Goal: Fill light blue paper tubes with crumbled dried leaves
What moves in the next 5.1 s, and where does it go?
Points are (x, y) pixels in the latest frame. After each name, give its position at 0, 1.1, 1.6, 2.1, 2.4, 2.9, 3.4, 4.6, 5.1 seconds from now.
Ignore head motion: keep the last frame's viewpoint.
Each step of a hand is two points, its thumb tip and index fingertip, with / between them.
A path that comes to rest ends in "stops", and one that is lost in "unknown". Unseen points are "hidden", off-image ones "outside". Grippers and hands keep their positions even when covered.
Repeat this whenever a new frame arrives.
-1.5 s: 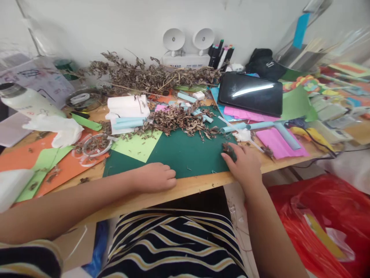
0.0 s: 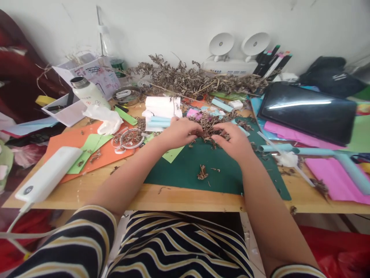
pile of dried brown leaves: (208, 128) (204, 130) (204, 130) (210, 130) (212, 130) (206, 123) (201, 127) stops
left hand: (193, 135)/(198, 134) (229, 152)/(216, 164) (225, 180)/(223, 175) (224, 175)/(230, 164) (199, 134)/(198, 130) (198, 135)/(196, 133) (209, 139)/(204, 145) (98, 88)/(100, 88) (170, 93)/(167, 97)
right hand: (214, 135)/(214, 127) (227, 142)/(224, 149) (274, 105)/(269, 113) (158, 108)/(147, 90) (226, 124)/(222, 121) (211, 136)/(212, 135) (216, 143)/(217, 131) (220, 134)/(215, 127) (202, 125)/(200, 126)

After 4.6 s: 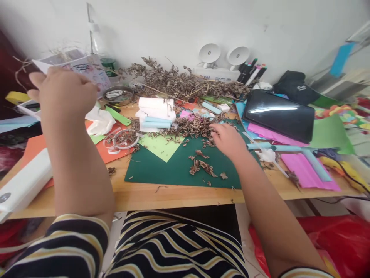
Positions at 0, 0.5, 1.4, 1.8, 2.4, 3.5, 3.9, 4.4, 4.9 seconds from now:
dried leaf sprig: hidden hidden (199, 142) (204, 136) (202, 143) (201, 128) (166, 101) hidden hidden
left hand: (94, 88)/(95, 88) (170, 95)/(166, 99) (191, 114)/(189, 118) (205, 127)/(194, 115) (207, 131)/(202, 139) (211, 127)/(201, 135) (176, 95)/(177, 106) (216, 138)/(208, 144) (204, 135)/(196, 136)
right hand: (211, 134)/(207, 128) (196, 126)/(193, 127) (202, 145)/(199, 139) (206, 143)/(204, 140) (209, 151)/(205, 148) (201, 145)/(203, 147) (208, 159)/(204, 159) (213, 147)/(210, 149) (247, 162)/(247, 168)

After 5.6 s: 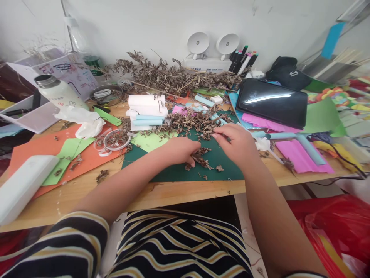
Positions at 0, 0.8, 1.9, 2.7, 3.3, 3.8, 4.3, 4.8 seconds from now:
dried leaf sprig: hidden hidden hidden (202, 130) (249, 102) (221, 125) (201, 125) hidden
left hand: (194, 163)/(192, 154) (170, 111)/(163, 120) (182, 128)/(187, 121) (207, 136)/(200, 136) (213, 147)/(203, 156) (213, 150)/(209, 139) (207, 129)/(201, 130) (97, 80)/(103, 78)
right hand: (216, 135)/(212, 135) (199, 143)/(196, 136) (206, 125)/(203, 122) (201, 127)/(199, 131) (272, 89)/(253, 85) (224, 111)/(227, 112) (201, 118)/(201, 121) (215, 134)/(214, 133)

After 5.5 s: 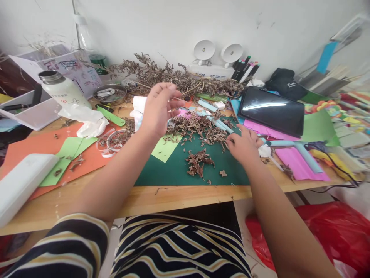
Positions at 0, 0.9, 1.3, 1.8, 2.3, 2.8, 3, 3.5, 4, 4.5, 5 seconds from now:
left hand: (175, 87)/(176, 89) (210, 139)/(207, 139) (208, 140)/(204, 140) (207, 121)/(202, 131) (208, 140)/(208, 141) (206, 153)/(202, 156) (206, 137)/(198, 145) (206, 136)/(200, 141) (213, 148)/(216, 139) (210, 137)/(202, 144) (210, 142)/(206, 148)
right hand: (229, 141)/(228, 142) (228, 142)/(227, 143) (216, 152)/(215, 155) (219, 136)/(217, 136) (219, 141)/(215, 144) (227, 149)/(219, 146) (224, 147)/(224, 144) (216, 145)/(218, 145) (220, 146)/(215, 146) (225, 151)/(223, 151) (242, 140)/(239, 135)

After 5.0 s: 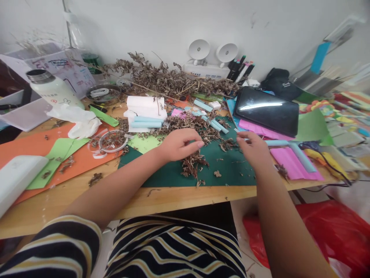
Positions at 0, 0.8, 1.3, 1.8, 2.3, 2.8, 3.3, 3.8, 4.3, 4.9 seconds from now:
thin dried leaf stem: hidden (215, 141) (210, 141) (281, 113) (226, 142) (259, 125) (214, 144) (215, 144) (216, 143) hidden
left hand: (202, 143)/(198, 149) (213, 152)/(213, 138) (214, 145)/(207, 150) (208, 153)/(201, 155) (215, 149)/(213, 132) (216, 153)/(202, 164) (216, 152)/(210, 151) (215, 159)/(209, 159) (214, 148)/(209, 156) (215, 159)/(197, 157)
right hand: (236, 140)/(233, 136) (222, 140)/(214, 139) (216, 143)/(211, 143) (297, 116)/(287, 115) (238, 140)/(236, 141) (267, 129)/(261, 131) (222, 144)/(218, 145) (258, 132)/(255, 134) (222, 143)/(220, 145) (234, 139)/(230, 139)

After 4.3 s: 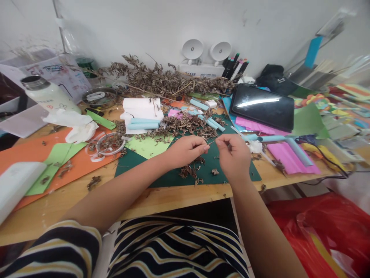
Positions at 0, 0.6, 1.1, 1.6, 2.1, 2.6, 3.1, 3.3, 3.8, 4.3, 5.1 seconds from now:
dried leaf sprig: hidden hidden hidden hidden hidden hidden (205, 138) (209, 138) (214, 136) (227, 139) (230, 142)
left hand: (209, 147)/(205, 154) (211, 157)/(194, 156) (166, 115)/(160, 119) unknown
right hand: (217, 141)/(215, 143) (228, 136)/(225, 137) (239, 135)/(236, 128) (223, 145)/(221, 146) (197, 163)/(195, 163) (203, 140)/(204, 135) (212, 138)/(207, 134) (213, 138)/(211, 137) (225, 134)/(222, 132) (234, 134)/(232, 135) (235, 136)/(231, 138)

